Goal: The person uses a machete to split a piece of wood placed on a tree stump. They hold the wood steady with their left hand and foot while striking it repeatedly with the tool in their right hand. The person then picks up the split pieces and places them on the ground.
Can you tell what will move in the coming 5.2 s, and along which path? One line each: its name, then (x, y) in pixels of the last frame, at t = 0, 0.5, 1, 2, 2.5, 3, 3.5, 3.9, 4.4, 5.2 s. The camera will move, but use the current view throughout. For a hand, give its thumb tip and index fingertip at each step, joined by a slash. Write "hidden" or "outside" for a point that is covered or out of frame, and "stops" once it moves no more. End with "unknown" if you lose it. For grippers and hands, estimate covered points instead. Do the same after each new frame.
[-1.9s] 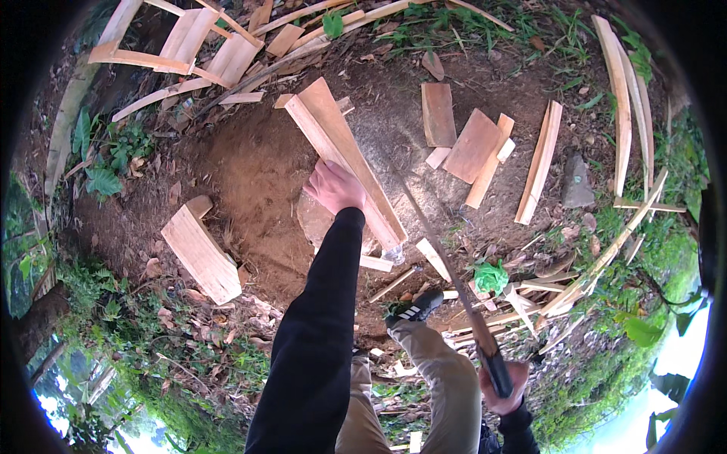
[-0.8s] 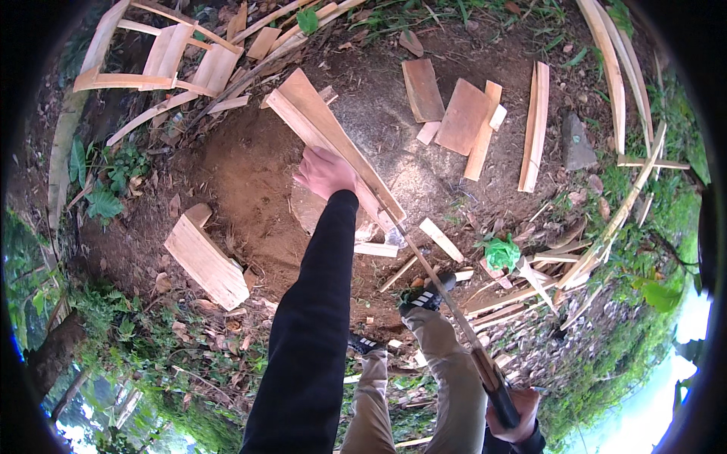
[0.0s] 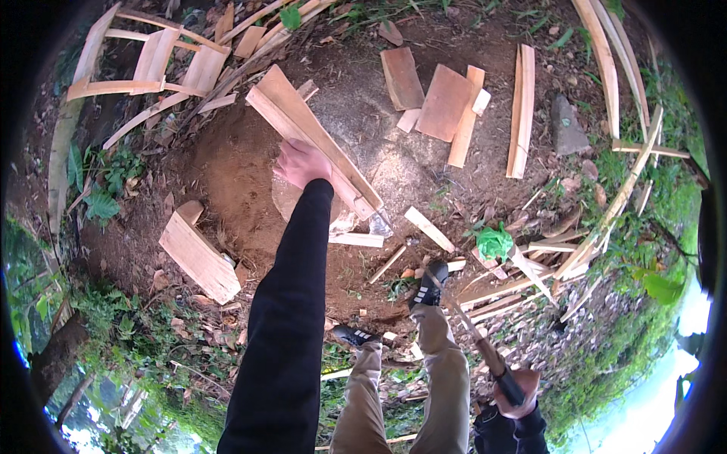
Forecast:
hand saw with wood and black handle: (460, 310) (454, 312) (464, 312) (458, 306) (449, 303) (445, 306) (447, 309) (440, 288) (444, 295) (426, 291)
right hand: (495, 389)/(503, 392) (492, 388)/(494, 386) (494, 388)/(497, 386) (492, 384)/(500, 386) (488, 392)/(496, 395) (489, 394)/(492, 394) (488, 398)/(493, 400) (486, 394)/(491, 395) (486, 398)/(493, 400) (477, 407)/(481, 398)

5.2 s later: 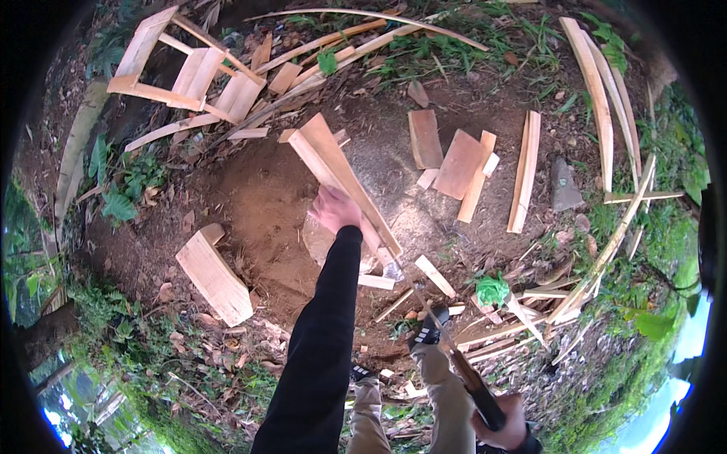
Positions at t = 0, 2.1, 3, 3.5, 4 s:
hand saw with wood and black handle: (438, 327) (439, 326) (456, 349) (461, 356) (450, 357)
right hand: (477, 425)/(481, 417) (473, 430)/(479, 426) (476, 438)/(491, 444) (482, 450)/(493, 452) (476, 427)/(480, 425)

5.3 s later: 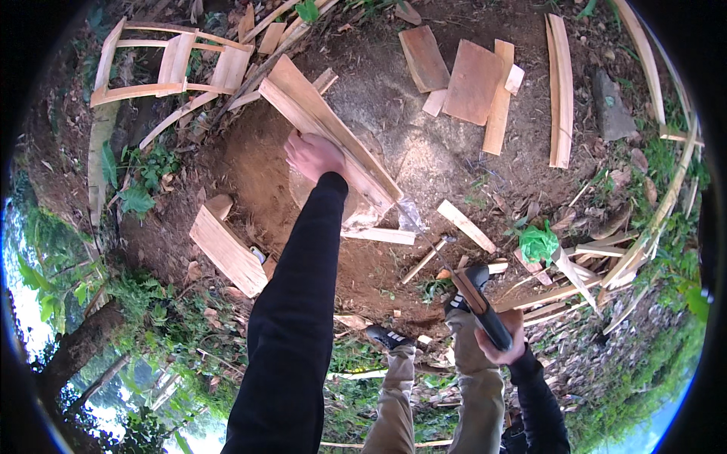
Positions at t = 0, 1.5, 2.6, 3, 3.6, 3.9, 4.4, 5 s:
hand saw with wood and black handle: (440, 253) (397, 235) (388, 234) (386, 216) (406, 252) (414, 280) (423, 297) (409, 266)
left hand: (299, 136)/(292, 131) (326, 166)/(322, 159) (317, 165)/(314, 156) stops
right hand: (474, 329)/(480, 332) (416, 311)/(426, 320) (415, 318)/(424, 321) (414, 301)/(425, 307) (433, 343)/(443, 346) (436, 362)/(444, 365) (438, 378)/(446, 380) (431, 344)/(440, 346)

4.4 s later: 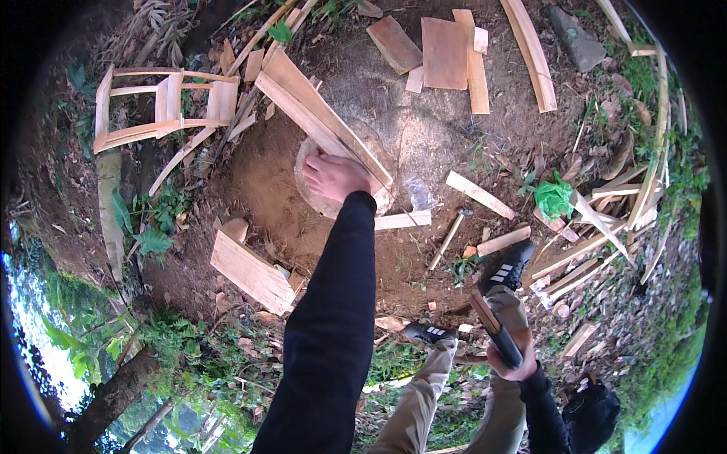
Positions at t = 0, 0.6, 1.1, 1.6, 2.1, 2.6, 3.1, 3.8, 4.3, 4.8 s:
hand saw with wood and black handle: (454, 267) (433, 237) (406, 215) (418, 225) (434, 225) (418, 211) (409, 205) (375, 201) (386, 198) (413, 210)
right hand: (486, 351)/(495, 352) (472, 315)/(482, 315) (451, 297)/(461, 298) (452, 303)/(460, 307) (465, 311)/(475, 317) (446, 288)/(456, 292) (443, 276)/(449, 274) (421, 288)/(432, 281) (426, 277)/(436, 276) (447, 290)/(457, 294)

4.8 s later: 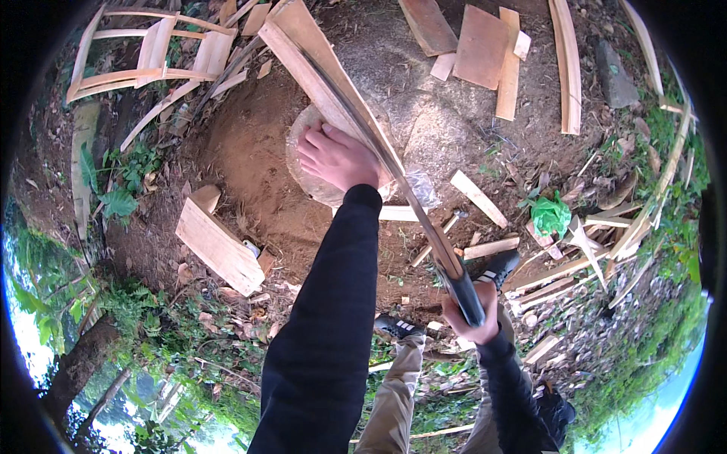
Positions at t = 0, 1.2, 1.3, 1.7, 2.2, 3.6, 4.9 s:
hand saw with wood and black handle: (418, 211) (429, 239) (408, 203) (396, 189) (392, 193) (433, 249) (406, 195)
right hand: (444, 304)/(454, 310) (451, 326)/(460, 330) (438, 301)/(448, 304) (431, 294)/(441, 299) (425, 311)/(441, 314) (453, 338)/(459, 341) (428, 295)/(439, 303)

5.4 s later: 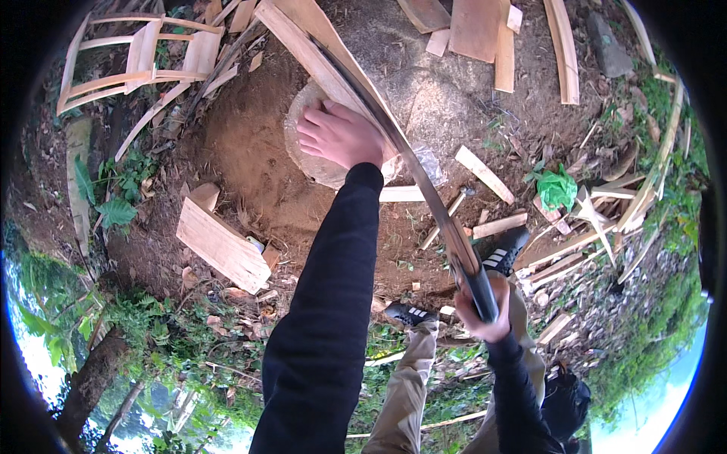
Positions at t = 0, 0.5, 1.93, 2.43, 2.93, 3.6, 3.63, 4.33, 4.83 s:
hand saw with wood and black handle: (434, 201) (410, 142) (413, 165) (428, 173) (417, 175) (413, 182) (425, 205) (418, 216) (422, 197)
right hand: (456, 286)/(463, 291) (441, 250)/(457, 254) (435, 268)/(453, 274) (448, 261)/(464, 254) (441, 265)/(452, 273) (433, 278)/(445, 285) (440, 293)/(451, 300) (441, 311)/(443, 300) (445, 300)/(452, 303)

